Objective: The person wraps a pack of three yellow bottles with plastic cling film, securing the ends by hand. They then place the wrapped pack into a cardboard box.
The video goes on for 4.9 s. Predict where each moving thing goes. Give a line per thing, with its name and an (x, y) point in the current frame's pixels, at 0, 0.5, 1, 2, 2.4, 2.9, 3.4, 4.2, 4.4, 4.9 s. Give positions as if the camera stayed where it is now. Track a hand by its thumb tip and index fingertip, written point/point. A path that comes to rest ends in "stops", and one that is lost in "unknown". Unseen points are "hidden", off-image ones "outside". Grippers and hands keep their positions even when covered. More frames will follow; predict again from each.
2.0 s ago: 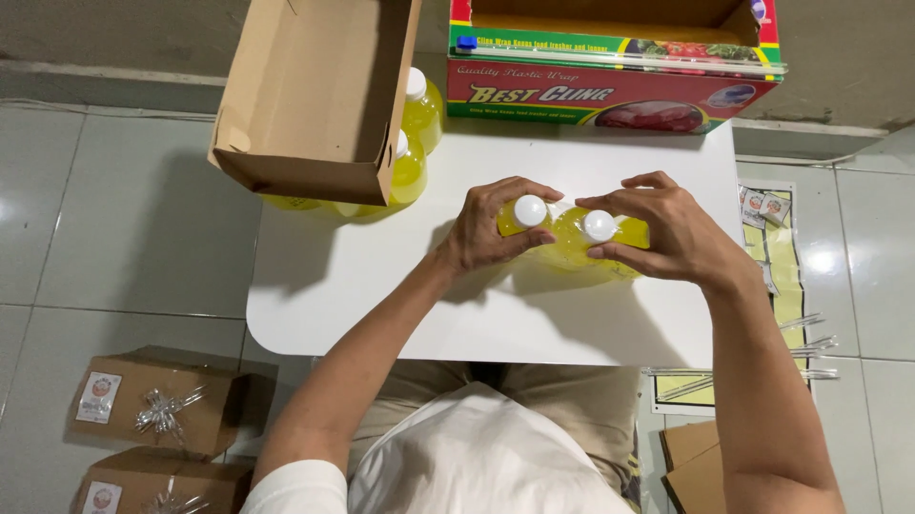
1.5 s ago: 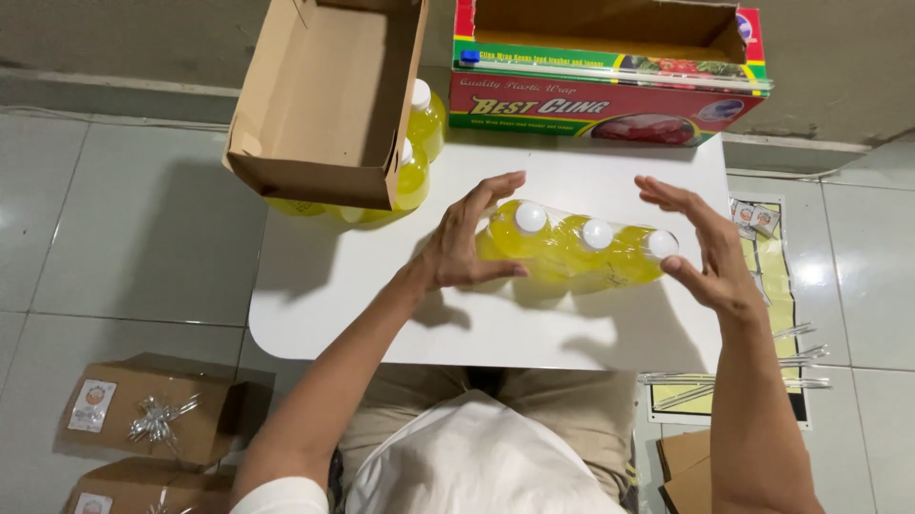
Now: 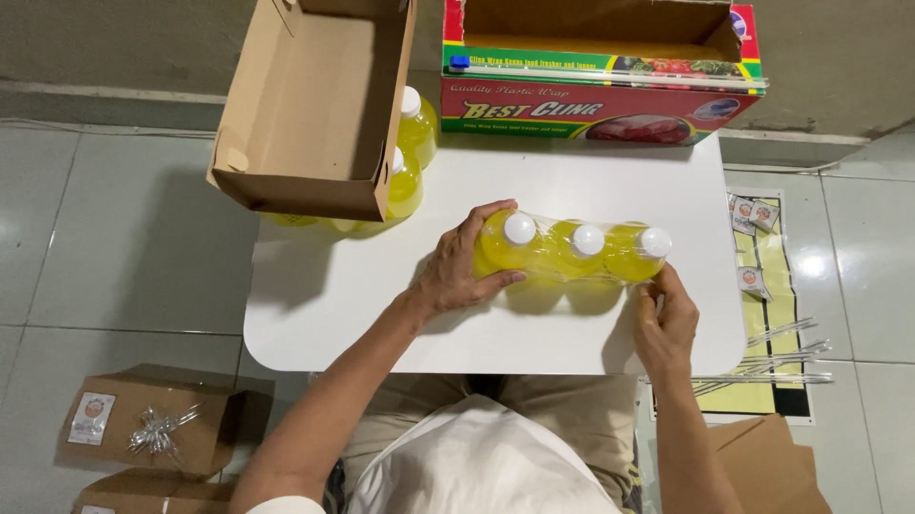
film-wrapped pack of three yellow bottles: (572, 248) (543, 268) (543, 268) (543, 268) (543, 268) (543, 268) (543, 268) (572, 251) (571, 264) (569, 311)
open brown cardboard box: (317, 109) (317, 109) (317, 109) (586, 125) (628, 163) (602, 162) (603, 171) (574, 224) stops
left hand: (522, 279)/(509, 207) (512, 254)/(489, 194) (377, 279)/(367, 247) (455, 309)/(458, 277) (523, 287)/(532, 230) (496, 207)/(501, 154) (491, 216)/(494, 167) (520, 280)/(486, 218) (518, 293)/(489, 228) (516, 341)/(487, 271)
right hand: (651, 289)/(647, 256) (681, 255)/(677, 209) (411, 226)/(400, 177) (471, 271)/(474, 247) (533, 214)/(533, 199) (510, 166)/(514, 148) (513, 184)/(504, 151) (609, 268)/(662, 224) (610, 282)/(659, 235) (604, 328)/(657, 278)

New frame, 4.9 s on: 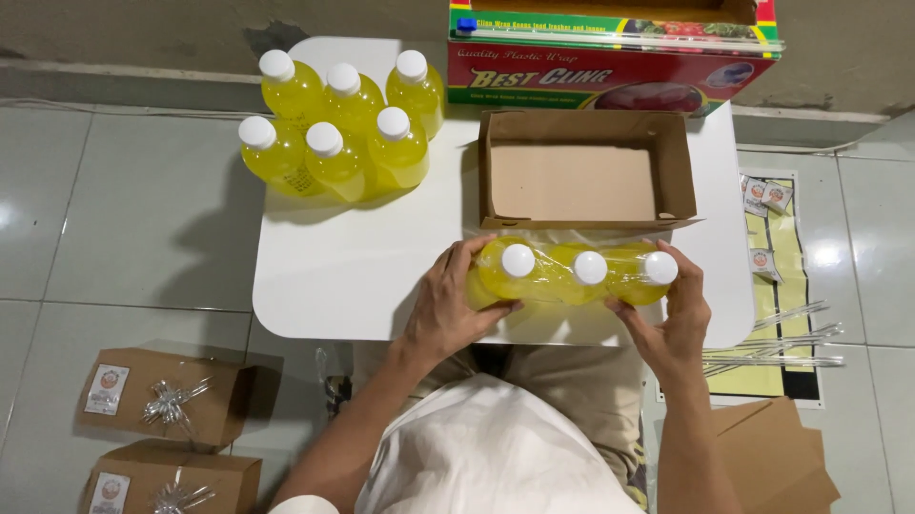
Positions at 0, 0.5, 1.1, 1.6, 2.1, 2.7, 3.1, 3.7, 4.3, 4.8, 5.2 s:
film-wrapped pack of three yellow bottles: (573, 274) (576, 272) (576, 272) (579, 272) (573, 272) (570, 277) (570, 277) (569, 279) (613, 200) (589, 172) (573, 172)
left hand: (520, 308)/(492, 237) (499, 263)/(488, 197) (474, 266)/(467, 214) (506, 315)/(491, 249) (486, 313)/(477, 239) (478, 257)/(496, 207) (468, 301)/(465, 248) (523, 304)/(476, 248) (557, 229)/(502, 151) (550, 193)/(502, 144) (539, 183)/(489, 155)
right hand: (609, 296)/(664, 244) (669, 236)/(679, 196) (700, 259)/(711, 226) (676, 317)/(670, 276) (679, 311)/(654, 265) (667, 270)/(660, 241) (677, 296)/(681, 278) (608, 298)/(663, 260) (658, 230)/(715, 191) (635, 192)/(674, 177) (623, 185)/(652, 206)

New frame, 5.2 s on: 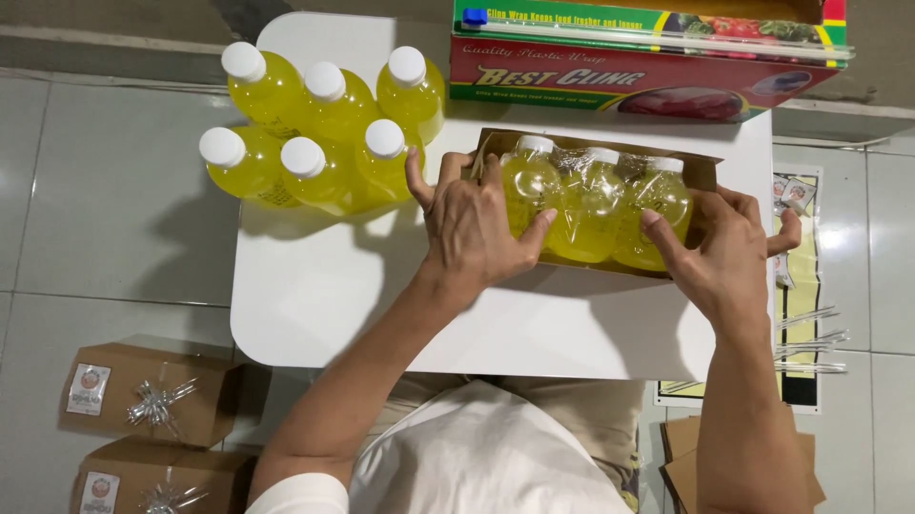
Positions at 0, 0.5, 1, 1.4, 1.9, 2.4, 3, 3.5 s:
film-wrapped pack of three yellow bottles: (592, 204) (587, 195) (590, 177) (593, 169) (593, 199) (580, 214) (589, 219) (599, 220)
left hand: (551, 210)/(494, 170) (552, 197)/(486, 157) (547, 202)/(514, 161) (553, 197)/(516, 158) (559, 307)/(582, 152) (556, 277)/(583, 126) (565, 293)/(578, 167) (579, 301)/(596, 185)
right hand: (646, 213)/(675, 233) (653, 207)/(684, 186) (636, 251)/(668, 215) (647, 239)/(669, 212) (580, 260)/(581, 161) (588, 274)/(570, 176) (582, 232)/(600, 163) (608, 245)/(652, 175)

